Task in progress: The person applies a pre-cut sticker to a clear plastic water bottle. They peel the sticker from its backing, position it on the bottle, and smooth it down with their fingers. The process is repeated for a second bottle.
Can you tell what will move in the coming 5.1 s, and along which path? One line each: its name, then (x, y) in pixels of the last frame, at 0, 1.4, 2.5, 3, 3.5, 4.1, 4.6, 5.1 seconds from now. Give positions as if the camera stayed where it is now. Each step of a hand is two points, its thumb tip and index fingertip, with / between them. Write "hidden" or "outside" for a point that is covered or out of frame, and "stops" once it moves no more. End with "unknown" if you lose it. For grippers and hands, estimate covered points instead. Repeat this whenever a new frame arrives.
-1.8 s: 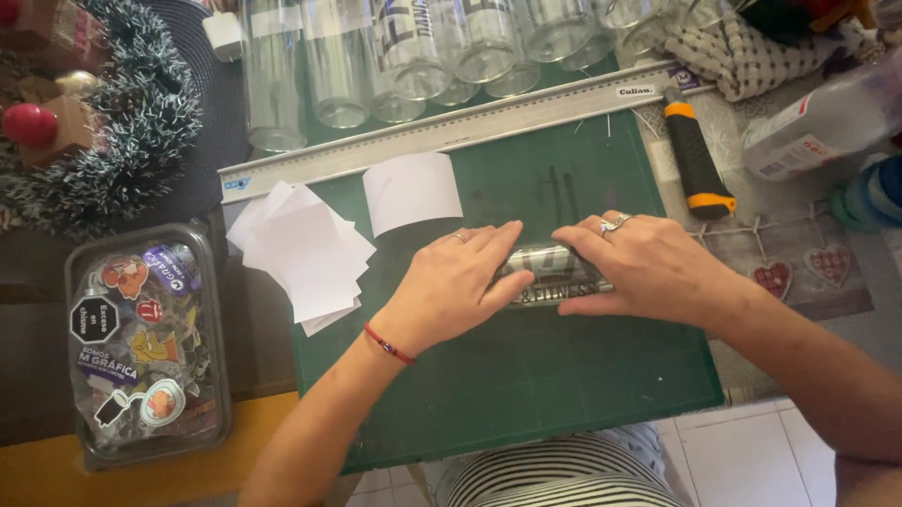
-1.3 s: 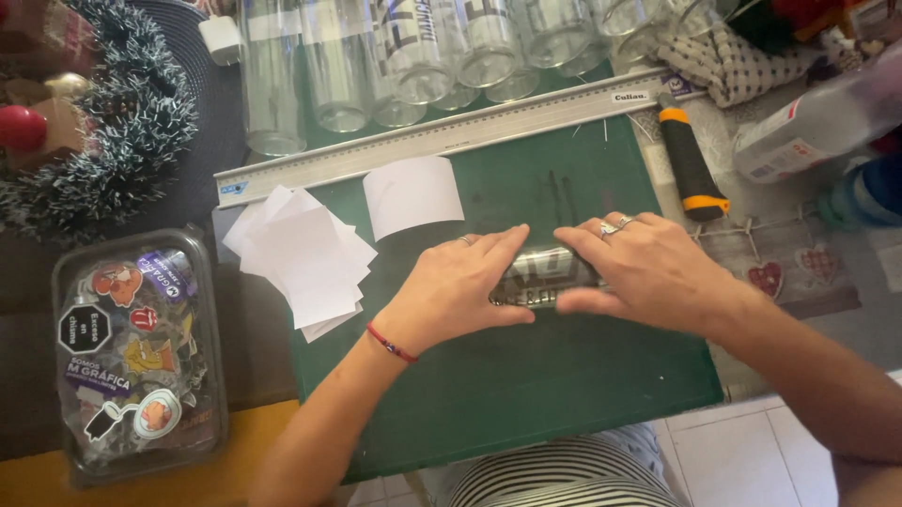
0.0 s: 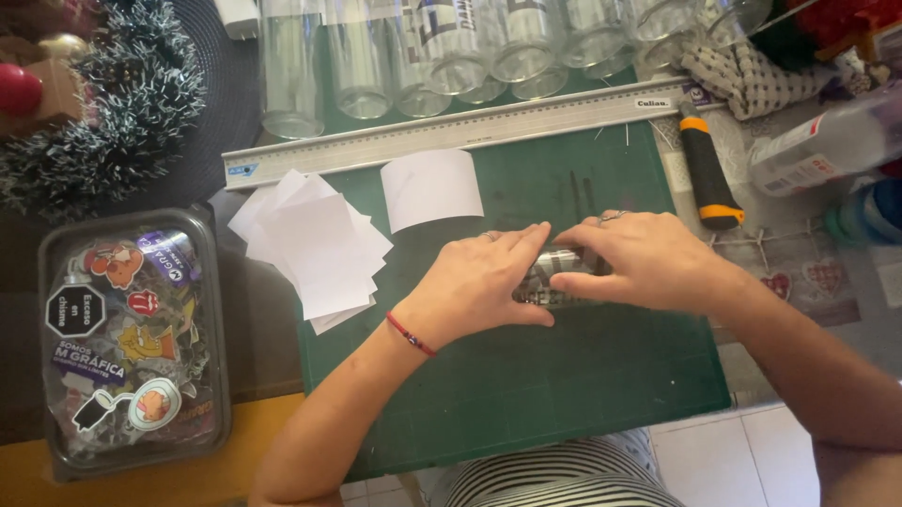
clear bottle with black cap and FAIZA logo: (567, 273) (563, 276) (562, 276) (558, 287) (598, 342) (602, 375) (513, 283) (398, 132)
left hand: (551, 327)/(545, 226) (552, 277)/(546, 223) (543, 325)/(532, 245) (523, 334)/(529, 256) (537, 392)/(542, 306) (551, 434)/(559, 344) (458, 387)/(414, 294) (447, 285)/(392, 201)
right hand: (550, 283)/(570, 251) (539, 277)/(563, 254) (541, 325)/(537, 229) (562, 325)/(559, 255) (575, 404)/(571, 295) (582, 410)/(582, 311) (610, 291)/(685, 166) (441, 314)/(473, 178)

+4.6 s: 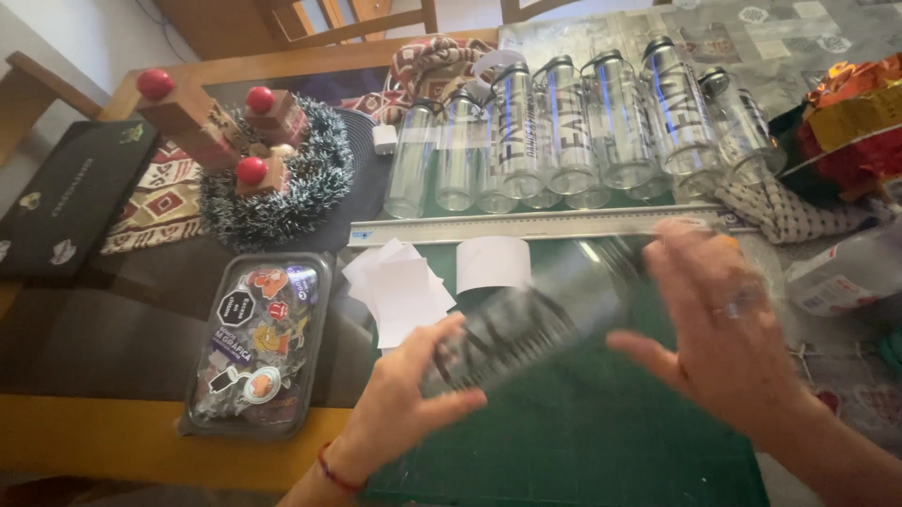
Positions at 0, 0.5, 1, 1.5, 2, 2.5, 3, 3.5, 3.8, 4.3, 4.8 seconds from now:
clear bottle with black cap and FAIZA logo: (533, 321) (468, 210) (577, 165) (658, 309) (649, 319) (597, 301) (488, 178) (456, 140) (453, 139) (466, 136) (453, 131)
clear bottle with black cap: (459, 151) (459, 151) (459, 151) (462, 143) (459, 152) (449, 141) (334, 171) (335, 172) (332, 173) (338, 173) (344, 176)
left hand: (481, 399)/(461, 321) (483, 309)/(458, 256) (510, 236)/(510, 193) (491, 200)/(480, 167) (453, 201)/(471, 170) (450, 201)/(434, 157) (358, 256)/(328, 223) (363, 260)/(326, 224) stops
right hand: (611, 343)/(655, 248) (478, 345)/(514, 246) (563, 296)/(622, 191) (676, 416)/(708, 333) (661, 419)/(698, 341) (621, 397)/(646, 308) (512, 269)/(532, 180) (453, 205)/(460, 140) (437, 203)/(452, 143) (441, 193)/(466, 136) (426, 184)/(466, 132)

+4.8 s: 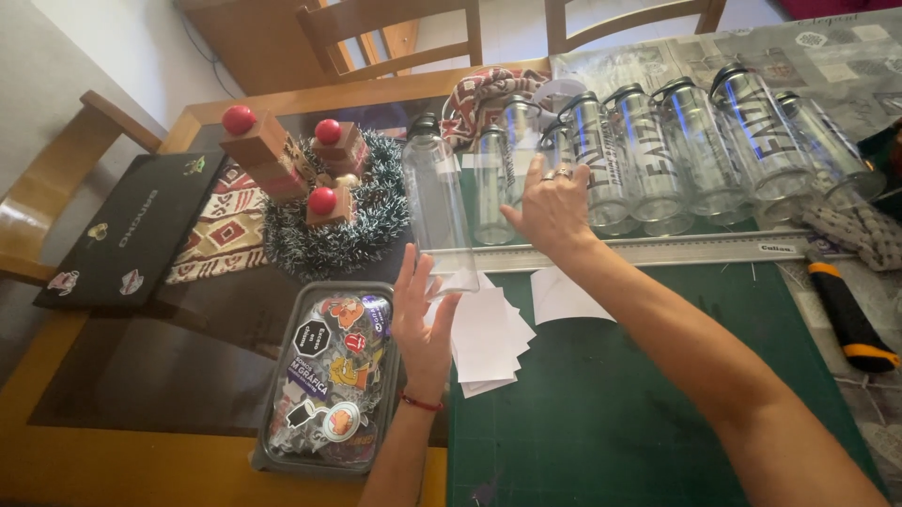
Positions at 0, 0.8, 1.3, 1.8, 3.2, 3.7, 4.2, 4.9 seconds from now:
clear bottle with black cap and FAIZA logo: (527, 158) (527, 177) stops
clear bottle with black cap: (440, 206) (450, 210) (504, 223) (715, 362) (666, 346) (675, 346) stops
clear sticker with black FAIZA lettering: hidden hidden hidden hidden (565, 293) (567, 299) (562, 270) (546, 288)
white sticker backing sheet: hidden hidden hidden hidden (565, 293) (567, 299) (562, 270) (546, 288)
left hand: (462, 292)/(426, 255) (469, 294)/(435, 258) (499, 320)/(483, 278) (620, 425)/(658, 424) (590, 376)/(592, 348) (546, 340)/(552, 320) (523, 318)/(504, 281) (484, 307)/(507, 288)
right hand: (499, 210)/(541, 158) (502, 226)/(536, 182) (612, 230)/(613, 185) (726, 378)/(673, 349) (589, 300)/(592, 291) (576, 317)/(589, 303) (583, 261)/(577, 261) (519, 307)/(522, 286)

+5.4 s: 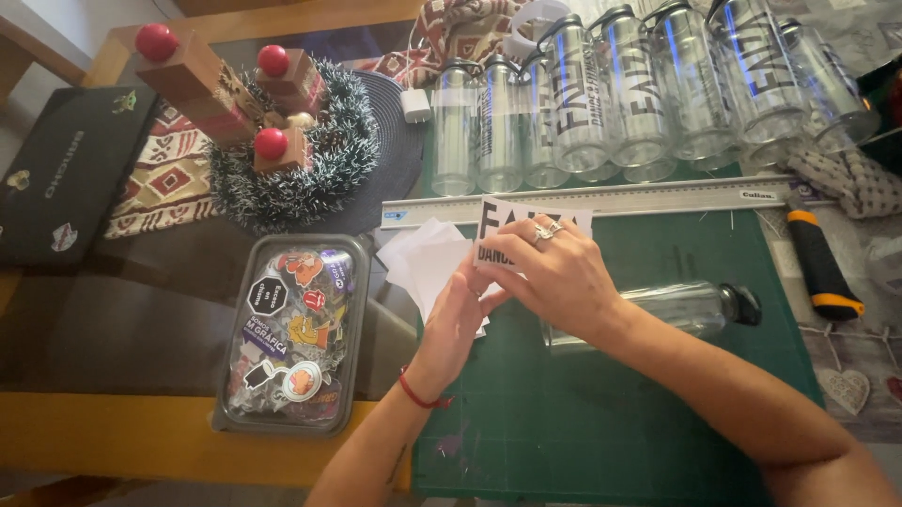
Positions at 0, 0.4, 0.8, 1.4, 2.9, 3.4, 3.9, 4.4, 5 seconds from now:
clear sticker with black FAIZA lettering: (531, 238) (535, 237) (535, 236) (537, 237) (626, 195) (705, 275) (715, 395) (667, 396) (668, 410)
white sticker backing sheet: (531, 238) (535, 237) (535, 236) (536, 237) (406, 222) (449, 273) stops
left hand: (456, 266)/(492, 226) (459, 271)/(493, 225) (458, 271)/(493, 224) (457, 276)/(494, 228) (358, 237)/(370, 239) (424, 246)/(414, 225) (658, 461)/(671, 402) (659, 455)/(651, 391) (613, 395)/(619, 373)
right hand: (483, 266)/(484, 240) (483, 267)/(487, 244) (487, 265)/(487, 246) (489, 268)/(488, 245) (691, 198)/(700, 196) (764, 278)/(750, 274) (693, 489)/(674, 466) (711, 405)/(730, 376) (740, 423)/(745, 424)

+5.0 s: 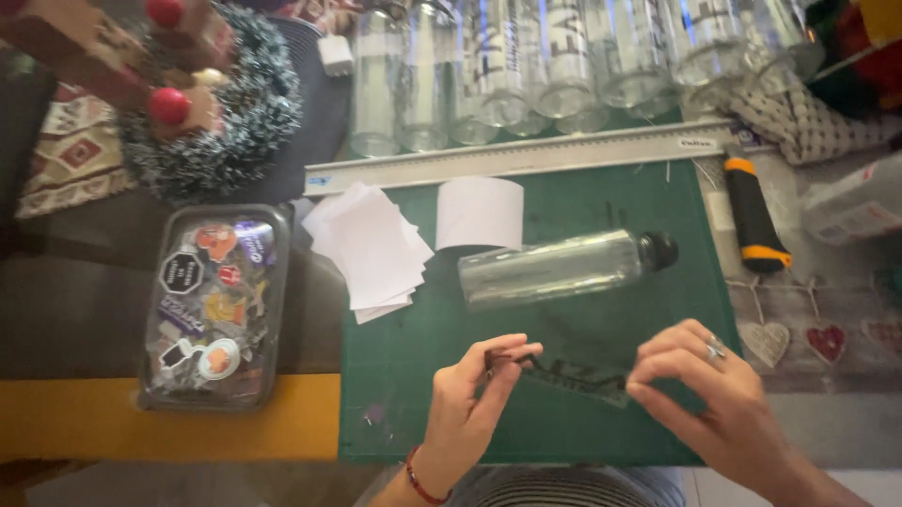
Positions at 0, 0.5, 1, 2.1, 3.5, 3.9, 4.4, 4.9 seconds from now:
clear sticker with black FAIZA lettering: (567, 376) (572, 363) (563, 364) (557, 315) (548, 290) stops
left hand: (511, 363)/(524, 340) (496, 359)/(500, 361) (480, 357)/(499, 348) (489, 321)/(487, 332) (490, 297)/(481, 313) stops
right hand: (634, 386)/(641, 387) (647, 368)/(653, 362) (653, 348)/(648, 344) (611, 292)/(627, 289) (605, 270)/(620, 273) stops

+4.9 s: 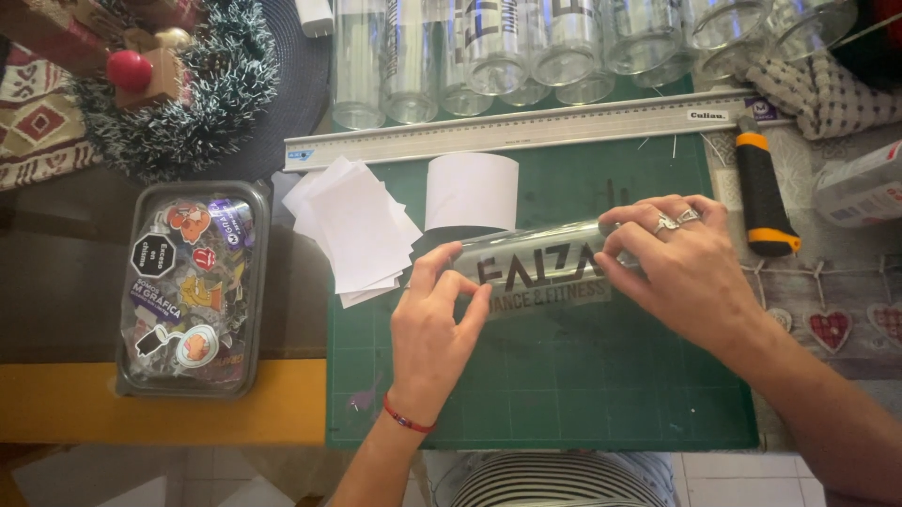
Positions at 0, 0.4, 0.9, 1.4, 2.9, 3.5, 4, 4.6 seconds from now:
left hand: (481, 286)/(472, 304) (481, 287)/(472, 305) (483, 287)/(472, 303) (483, 289)/(472, 304) (485, 284)/(472, 303) (486, 287)/(463, 294) (482, 285)/(461, 281) (482, 312)/(482, 232)
right hand: (602, 254)/(621, 261) (602, 254)/(620, 261) (602, 251)/(621, 259) (600, 249)/(621, 260) (601, 248)/(622, 260) (604, 252)/(626, 257) (606, 261)/(627, 238) (609, 248)/(615, 207)

